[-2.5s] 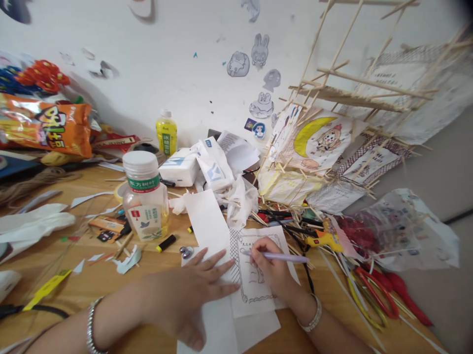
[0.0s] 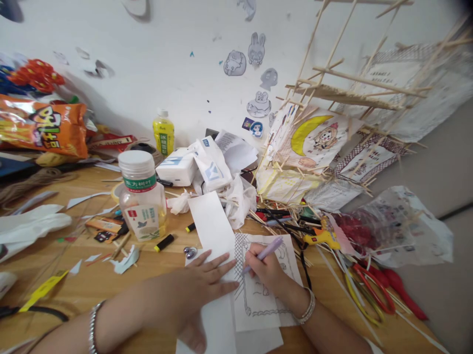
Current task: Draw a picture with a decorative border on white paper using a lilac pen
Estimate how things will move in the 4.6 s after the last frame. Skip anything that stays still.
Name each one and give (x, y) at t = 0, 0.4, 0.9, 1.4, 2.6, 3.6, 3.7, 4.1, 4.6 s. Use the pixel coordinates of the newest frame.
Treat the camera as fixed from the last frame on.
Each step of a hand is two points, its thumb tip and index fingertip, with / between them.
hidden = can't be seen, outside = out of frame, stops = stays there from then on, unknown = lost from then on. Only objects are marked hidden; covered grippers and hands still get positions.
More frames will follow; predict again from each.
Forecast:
lilac pen: (265, 253) (263, 254) (277, 248) (265, 254) (264, 252) (263, 251) (265, 249) (270, 247) (264, 253)
white paper with bordered drawing: hidden (235, 283) (238, 278) (238, 278) hidden hidden (238, 277) stops
right hand: (245, 255)/(253, 268) (246, 256)/(251, 269) (253, 244)/(254, 250) (243, 255)/(252, 270) (245, 256)/(254, 268) (248, 257)/(255, 266) (249, 252)/(256, 263) (250, 245)/(259, 259) (244, 254)/(253, 267)

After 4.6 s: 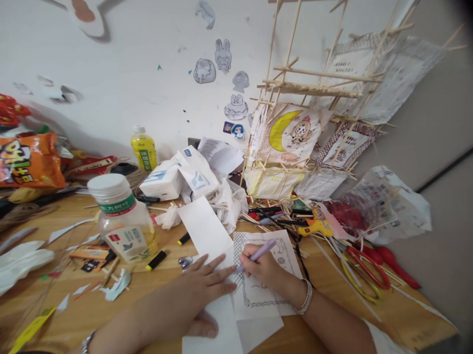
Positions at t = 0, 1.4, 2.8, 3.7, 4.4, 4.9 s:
lilac pen: (259, 254) (257, 254) (264, 242) stops
left hand: (219, 342)/(242, 289) (220, 339)/(241, 288) (224, 333)/(241, 287) (228, 331)/(240, 286) unknown
right hand: (239, 258)/(249, 269) (242, 259)/(252, 267) (246, 240)/(250, 251) (247, 234)/(247, 243) stops

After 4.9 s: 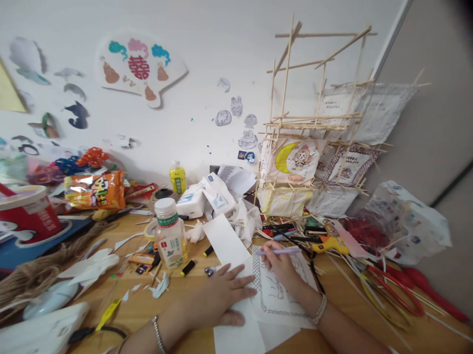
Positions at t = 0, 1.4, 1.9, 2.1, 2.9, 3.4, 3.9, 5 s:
lilac pen: (278, 252) (277, 253) (283, 254) (275, 262) (273, 270) stops
left hand: (249, 332)/(260, 295) (248, 332)/(257, 291) (248, 330)/(261, 299) (247, 329)/(260, 301) (246, 326)/(261, 302) (245, 327)/(260, 302) (245, 326)/(259, 302) (244, 329)/(257, 305)
right hand: (263, 244)/(264, 254) (263, 245)/(260, 252) (265, 247)/(266, 257) (254, 265)/(266, 275) (254, 273)/(266, 284) (255, 271)/(266, 283) stops

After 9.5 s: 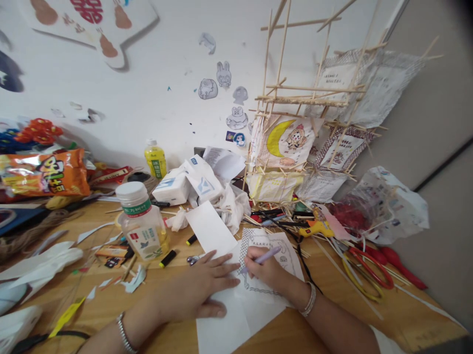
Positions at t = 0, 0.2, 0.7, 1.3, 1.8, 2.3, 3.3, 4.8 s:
lilac pen: (262, 259) (263, 258) (262, 258) (262, 257) (280, 245) (270, 255) (261, 258) (261, 258)
right hand: (246, 261)/(253, 271) (247, 261)/(255, 270) (247, 264)/(256, 270) (248, 264)/(256, 270) (264, 234)/(263, 248) (251, 246)/(250, 243) (241, 260)/(251, 270) (241, 262)/(252, 272)

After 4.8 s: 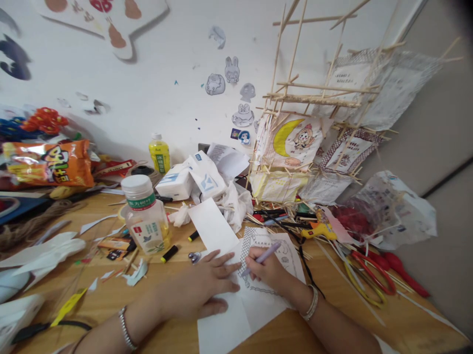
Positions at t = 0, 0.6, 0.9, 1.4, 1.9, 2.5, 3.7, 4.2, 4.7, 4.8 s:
right hand: (243, 260)/(254, 271) (244, 262)/(255, 273) (244, 263)/(255, 272) (243, 264)/(256, 274) (246, 265)/(255, 273) (247, 266)/(257, 274) (250, 270)/(263, 275) (250, 272)/(262, 278) (252, 274)/(262, 279) (252, 275)/(262, 280)

